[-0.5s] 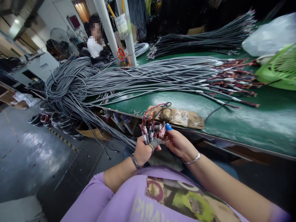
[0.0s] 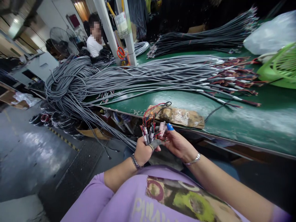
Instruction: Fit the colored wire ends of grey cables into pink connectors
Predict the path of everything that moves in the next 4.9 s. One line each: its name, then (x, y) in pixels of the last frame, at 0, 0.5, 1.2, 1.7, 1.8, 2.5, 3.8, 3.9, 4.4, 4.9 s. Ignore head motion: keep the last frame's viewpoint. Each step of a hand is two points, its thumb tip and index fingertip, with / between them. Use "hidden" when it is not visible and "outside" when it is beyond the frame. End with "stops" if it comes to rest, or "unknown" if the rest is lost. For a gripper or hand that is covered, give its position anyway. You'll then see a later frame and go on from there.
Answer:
left hand: (161, 140)/(160, 149) (156, 139)/(156, 147) (161, 138)/(160, 147) (160, 144)/(158, 153) (162, 146)/(159, 154) (159, 142)/(157, 148) (157, 136)/(157, 144) (158, 136)/(158, 145) (161, 138)/(160, 147) (160, 139)/(158, 148)
right hand: (168, 124)/(160, 131) (165, 124)/(160, 131) (166, 123)/(159, 131) (160, 140)/(160, 142) (159, 142)/(158, 144) (161, 142)/(162, 143) (166, 126)/(163, 134) (168, 124)/(162, 133) (166, 121)/(159, 127) (168, 121)/(160, 128)

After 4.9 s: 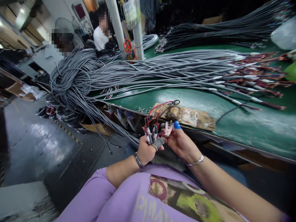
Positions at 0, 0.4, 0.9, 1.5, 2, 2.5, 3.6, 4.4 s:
right hand: (175, 121)/(165, 127) (170, 125)/(165, 128) (171, 123)/(164, 127) (173, 122)/(165, 126) (172, 128)/(165, 132) (163, 140)/(162, 139) (174, 121)/(164, 126) (173, 126)/(166, 130)

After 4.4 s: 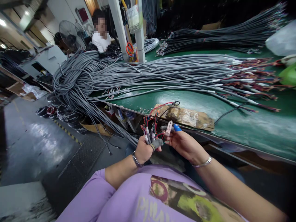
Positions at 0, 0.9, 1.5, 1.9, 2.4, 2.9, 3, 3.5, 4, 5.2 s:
bunch of grey cables with colored wire ends: (150, 137) (155, 134) (151, 139) (150, 140) (150, 140) (150, 136) (152, 136) (153, 137) (151, 137) (154, 137)
left hand: (163, 140)/(161, 149) (169, 138)/(165, 147) (165, 143)/(161, 152) (163, 143)/(161, 152) (164, 142)/(160, 151) (163, 139)/(161, 147) (165, 138)/(162, 148) (167, 140)/(163, 151) (164, 139)/(161, 149) (168, 140)/(163, 149)
right hand: (174, 126)/(167, 131) (174, 121)/(166, 127) (165, 143)/(161, 141) (163, 143)/(162, 144) (164, 142)/(163, 143) (175, 124)/(168, 131) (174, 124)/(168, 132) (163, 138)/(163, 140) (165, 142)/(166, 143) (177, 123)/(166, 130)

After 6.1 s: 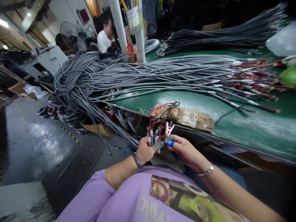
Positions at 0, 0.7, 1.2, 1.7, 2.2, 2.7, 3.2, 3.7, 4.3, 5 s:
bunch of grey cables with colored wire ends: (153, 139) (152, 137) (153, 138) (154, 139) (150, 137) (152, 136) (150, 136) (150, 133) stops
left hand: (167, 142)/(160, 151) (167, 139)/(161, 150) (169, 141)/(162, 151) (170, 145)/(163, 149) (164, 140)/(159, 147) (166, 138)/(161, 146) (163, 137)/(158, 148) (161, 133)/(159, 145) (164, 133)/(160, 143) (164, 135)/(159, 144)
right hand: (166, 142)/(166, 143) (170, 134)/(166, 137) (166, 139)/(165, 140) (166, 138)/(163, 139) (165, 142)/(167, 146) (168, 140)/(170, 145) (166, 144)/(169, 149) (173, 122)/(164, 129) (172, 122)/(165, 126) (178, 125)/(165, 130)

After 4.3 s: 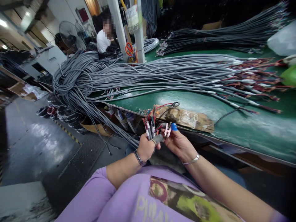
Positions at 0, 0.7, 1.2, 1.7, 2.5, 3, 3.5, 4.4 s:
bunch of grey cables with colored wire ends: (150, 133) (150, 134) (148, 137) (148, 137) (156, 133) (154, 135) (148, 139) (149, 140)
left hand: (163, 134)/(159, 144) (163, 135)/(158, 145) (160, 139)/(156, 151) (162, 142)/(157, 150) (170, 138)/(163, 144) (170, 141)/(162, 146) (162, 144)/(157, 150) (164, 146)/(156, 151)
right hand: (171, 123)/(164, 127) (177, 125)/(165, 130) (163, 144)/(164, 146) (167, 135)/(167, 139) (172, 123)/(162, 128) (176, 124)/(165, 131) (166, 141)/(164, 144) (173, 145)/(174, 145)

